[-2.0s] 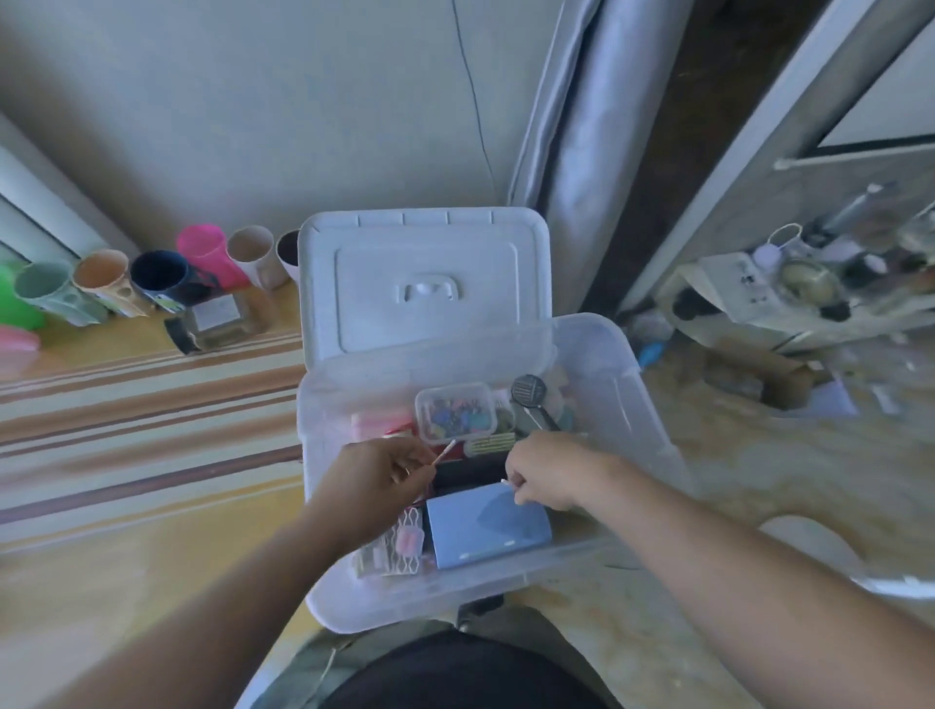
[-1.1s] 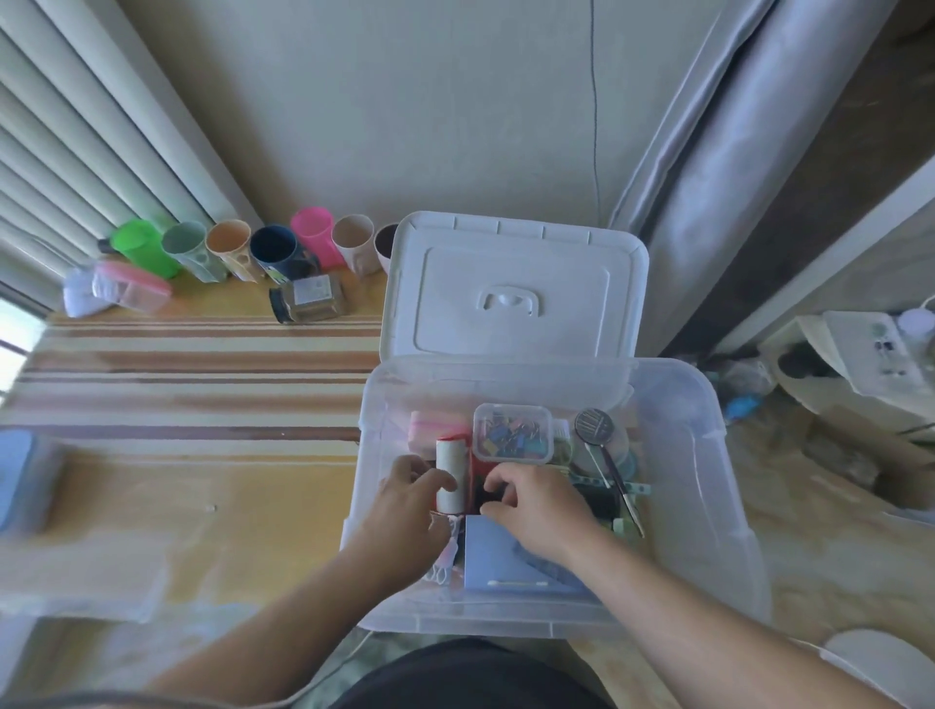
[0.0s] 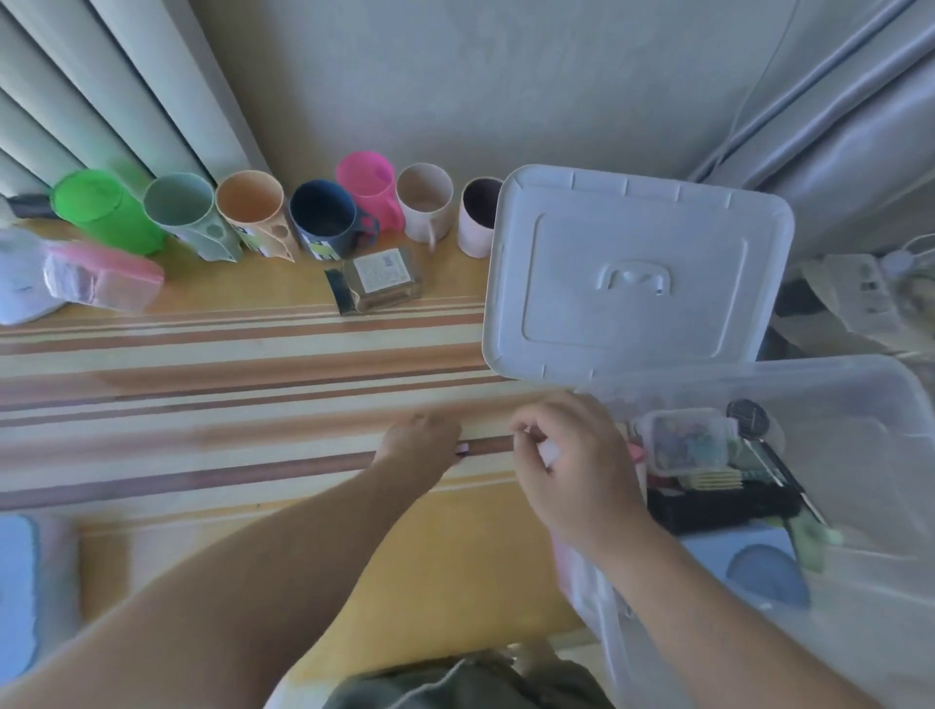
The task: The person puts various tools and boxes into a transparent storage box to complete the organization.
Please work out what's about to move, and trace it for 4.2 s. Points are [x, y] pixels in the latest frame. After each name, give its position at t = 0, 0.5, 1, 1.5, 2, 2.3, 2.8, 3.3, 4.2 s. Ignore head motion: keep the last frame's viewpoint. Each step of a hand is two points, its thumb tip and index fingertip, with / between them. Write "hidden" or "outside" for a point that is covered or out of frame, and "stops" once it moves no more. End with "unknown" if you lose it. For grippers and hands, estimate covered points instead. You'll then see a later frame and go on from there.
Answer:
glass jar with dark lid: [374, 281] [374, 281] [370, 299] [375, 362] [850, 465] [842, 506] [825, 516] [844, 526] [844, 526]
small pink binder clip: [462, 449] [327, 440] [277, 489] [324, 437] [831, 519] [855, 545] [839, 550] [790, 597] hidden
left hand: [454, 444]/[445, 436] [335, 433]/[328, 454] [297, 479]/[293, 501] [338, 428]/[339, 457] [811, 508]/[780, 534] [842, 541]/[807, 541] [815, 555]/[805, 544] [776, 604]/[754, 570] [299, 473]/[295, 429]
right hand: [532, 435]/[517, 435] [410, 371]/[393, 338] [379, 331]/[389, 283] [377, 415]/[397, 342] [888, 522]/[903, 473] [875, 557]/[907, 473] [849, 563]/[871, 476] [766, 588]/[762, 582] [490, 448]/[474, 403]

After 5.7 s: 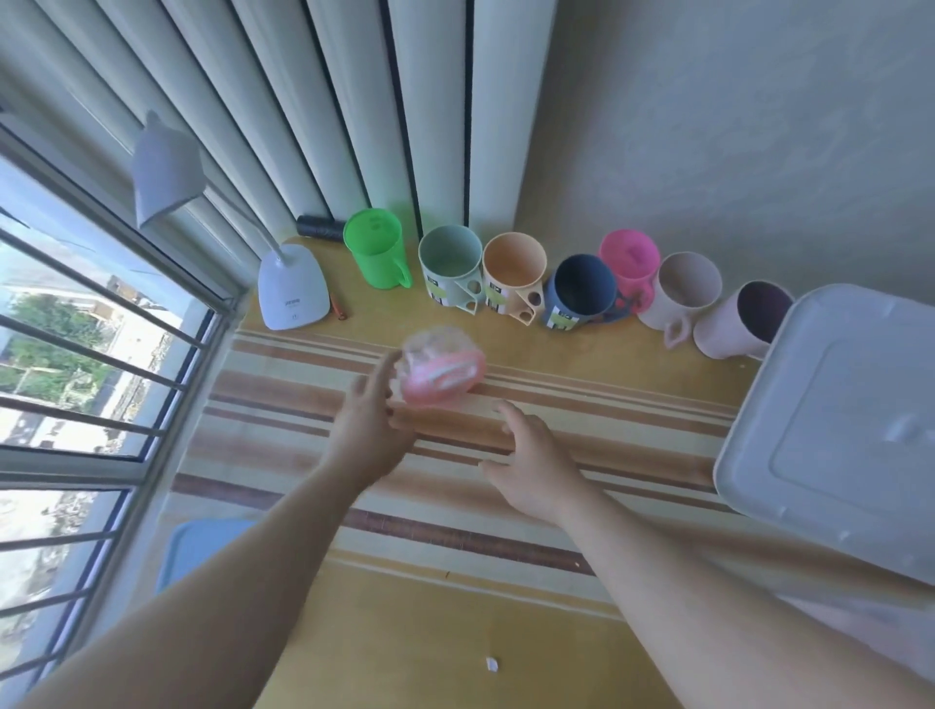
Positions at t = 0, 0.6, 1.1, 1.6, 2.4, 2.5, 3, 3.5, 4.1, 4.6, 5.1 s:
pink round food chopper: [440, 367] [548, 397] [621, 544] outside outside outside outside outside stops
food container with blue lid: [202, 547] [202, 547] [202, 547] [202, 547] [202, 547] [202, 547] [202, 547] [202, 547] [202, 547] [228, 576] [470, 657]
left hand: [406, 429]/[401, 352] [567, 409]/[548, 354] [669, 633]/[598, 508] outside outside outside outside outside [225, 680]/[125, 599] [264, 665]/[187, 582] outside/[475, 634]
right hand: [484, 461]/[490, 398] [522, 451]/[561, 360] [616, 627]/[670, 483] outside outside outside outside outside [391, 682]/[358, 603] [330, 654]/[309, 584] outside/[473, 583]

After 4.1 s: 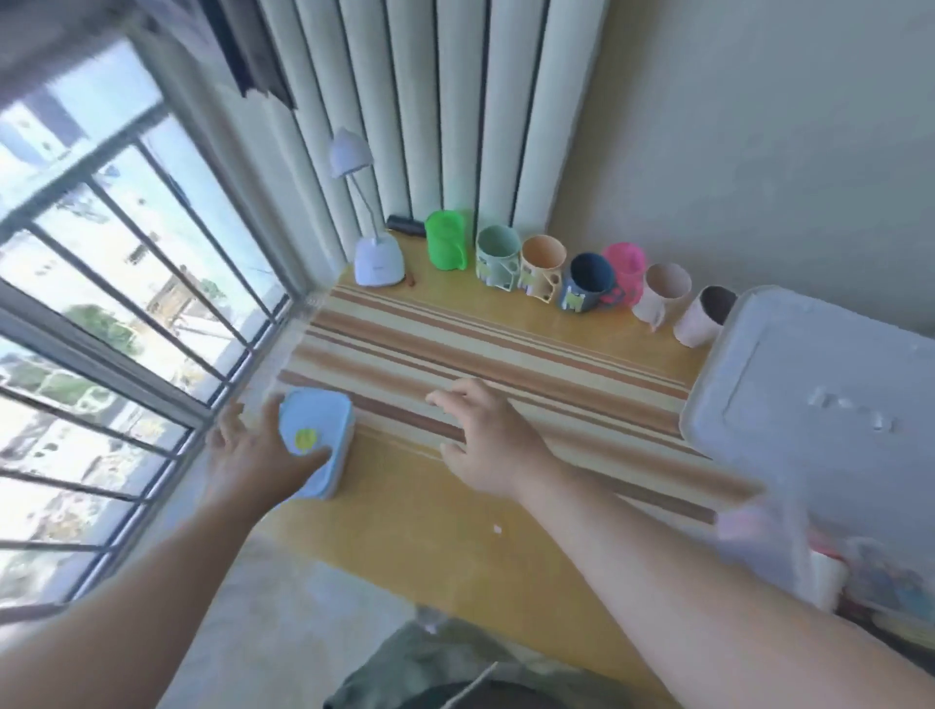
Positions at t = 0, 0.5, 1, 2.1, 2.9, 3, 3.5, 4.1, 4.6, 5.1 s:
food container with blue lid: [313, 441] [309, 437] [482, 507] outside outside outside outside stops
left hand: [335, 446]/[275, 398] [337, 486]/[295, 420] [447, 536]/[492, 466] [910, 579]/outside outside/[931, 603] outside/[931, 604] outside outside outside [810, 415]/[817, 357]
right hand: [447, 439]/[432, 396] [394, 462]/[383, 423] [502, 549]/[492, 449] outside outside outside outside outside outside outside

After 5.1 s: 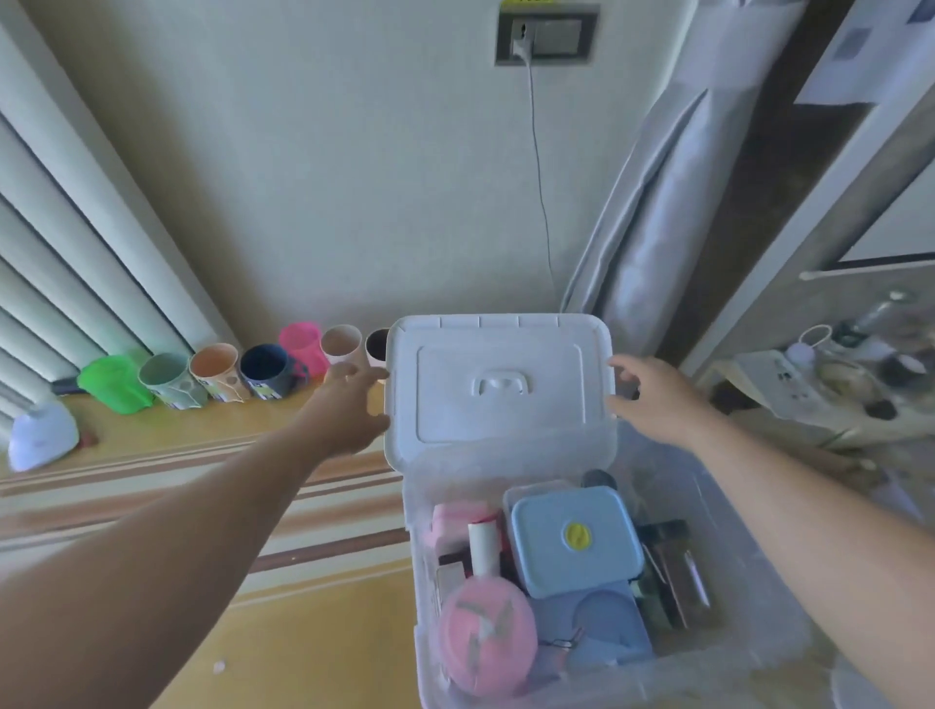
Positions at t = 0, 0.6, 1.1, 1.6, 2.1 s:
white storage box lid: [501, 387] [502, 387] [528, 363] [567, 520] [586, 554]
left hand: [384, 424]/[384, 375] [421, 401]/[391, 359] [382, 381]/[378, 373] [365, 620]/[422, 588] [481, 631]/[454, 570]
right hand: [608, 400]/[609, 362] [577, 383]/[606, 333] [662, 342]/[679, 320] [799, 619]/[749, 568] [759, 608]/[733, 552]

